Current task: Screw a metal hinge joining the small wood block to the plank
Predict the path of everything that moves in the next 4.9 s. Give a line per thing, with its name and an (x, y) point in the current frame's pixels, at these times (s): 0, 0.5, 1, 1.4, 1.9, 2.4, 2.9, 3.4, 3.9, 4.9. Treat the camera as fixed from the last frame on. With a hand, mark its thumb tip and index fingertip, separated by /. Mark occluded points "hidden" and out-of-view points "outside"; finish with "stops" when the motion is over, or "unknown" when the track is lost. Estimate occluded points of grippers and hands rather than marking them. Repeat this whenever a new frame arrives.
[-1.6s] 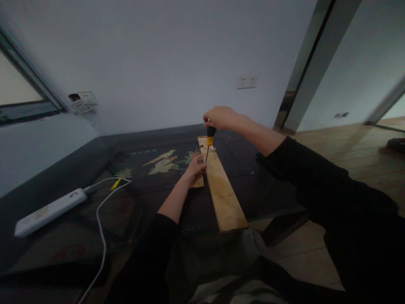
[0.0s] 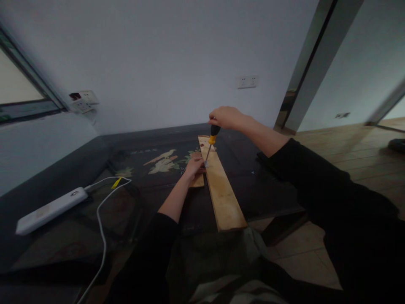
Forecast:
black and yellow screwdriver: (213, 139) (213, 140) (210, 141) (212, 140) (212, 139) (212, 138) (213, 139) (213, 138) (215, 126) (239, 141)
right hand: (210, 123)/(211, 122) (213, 134)/(208, 128) (202, 128)/(209, 126) (207, 128)/(209, 127) (201, 125)/(210, 125) (207, 133)/(205, 129) (208, 135)/(205, 130) (209, 136)/(207, 132) (212, 122)/(211, 117) (245, 141)/(246, 143)

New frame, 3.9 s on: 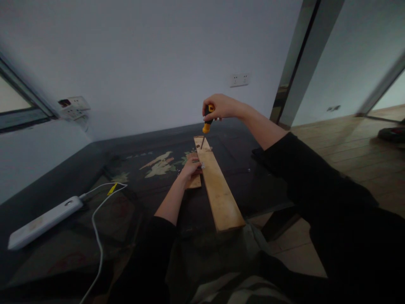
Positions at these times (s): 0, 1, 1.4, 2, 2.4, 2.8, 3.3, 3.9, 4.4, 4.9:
black and yellow screwdriver: (207, 126) (232, 140) (228, 148) (226, 154) (225, 155) (224, 156) (224, 156) (227, 157) stops
small metal screw: hidden hidden hidden hidden hidden hidden hidden (183, 159) (203, 155) (207, 150)
left hand: (203, 164)/(201, 159) (198, 160)/(196, 159) (173, 164)/(175, 162) (175, 171)/(180, 170) (176, 173)/(180, 172) (178, 173)/(180, 172) (179, 173)/(181, 172) (182, 162)/(183, 161) (205, 155)/(199, 154) (198, 159)/(198, 164)
right hand: (204, 122)/(204, 117) (239, 139)/(240, 141) (232, 150)/(232, 145) (230, 161)/(225, 158) (230, 163)/(223, 160) (227, 164)/(222, 160) (226, 165)/(222, 161) (223, 155)/(220, 149) (202, 157)/(202, 156) (205, 153)/(207, 153)

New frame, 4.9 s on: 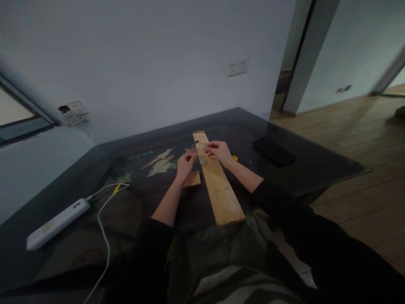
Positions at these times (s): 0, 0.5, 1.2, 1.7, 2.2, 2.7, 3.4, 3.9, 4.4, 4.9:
black and yellow screwdriver: (234, 157) (234, 157) (234, 157) (234, 157) (234, 157) (234, 157) (233, 155) (234, 136) (180, 128) (185, 132)
small metal screw: (204, 146) (201, 160) (201, 160) (200, 160) (200, 160) (200, 160) hidden hidden hidden (202, 160)
left hand: (195, 155)/(195, 160) (201, 160)/(199, 167) (200, 161)/(200, 166) (199, 161)/(200, 165) (199, 161)/(199, 166) (199, 161)/(199, 166) (236, 152)/(240, 153) (234, 143)/(237, 136) (173, 112)/(165, 106) (181, 120)/(173, 112)
right hand: (201, 149)/(204, 149) (203, 159)/(201, 158) (202, 161)/(199, 160) (202, 161)/(198, 160) (200, 161)/(201, 160) (201, 162)/(201, 161) (195, 146)/(195, 142) (200, 158)/(201, 157) (202, 162)/(202, 162) (201, 162)/(202, 162)

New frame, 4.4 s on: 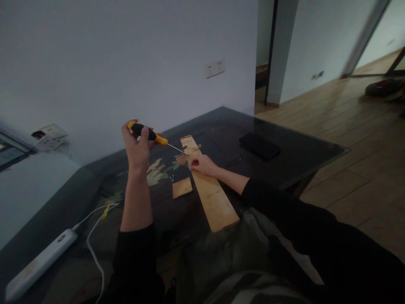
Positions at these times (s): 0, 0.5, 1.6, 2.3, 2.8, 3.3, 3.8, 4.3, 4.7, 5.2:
black and yellow screwdriver: (158, 139) (165, 142) (168, 143) (171, 142) (172, 143) (174, 142) (178, 141) stops
left hand: (147, 124)/(138, 119) (158, 130)/(149, 123) (165, 131)/(155, 124) (169, 131)/(160, 122) (171, 132)/(163, 121) (177, 132)/(166, 118) (178, 131)/(171, 117) (176, 127)/(172, 116) (177, 128)/(169, 116) (178, 130)/(173, 116)

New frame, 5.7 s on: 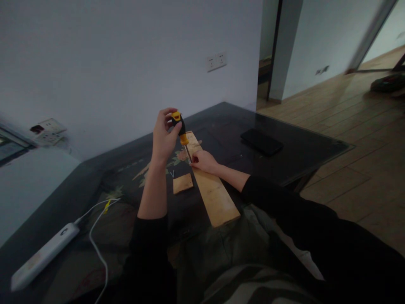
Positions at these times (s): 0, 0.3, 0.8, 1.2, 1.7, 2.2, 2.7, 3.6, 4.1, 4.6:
right hand: (190, 164)/(193, 163) (190, 164)/(193, 163) (192, 164)/(192, 160) (188, 173)/(190, 157) (185, 176)/(189, 162) (189, 174)/(190, 163) stops

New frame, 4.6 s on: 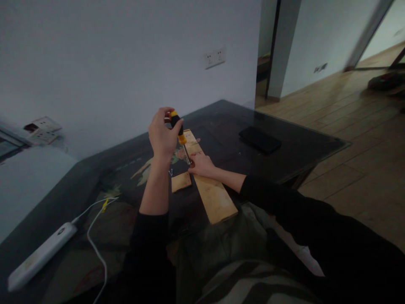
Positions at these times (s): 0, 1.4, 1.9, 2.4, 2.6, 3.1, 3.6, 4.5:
left hand: (180, 123)/(175, 110) (185, 120)/(180, 118) (184, 121)/(182, 116) (182, 122)/(177, 116) (184, 122)/(176, 118) (181, 125)/(172, 122) stops

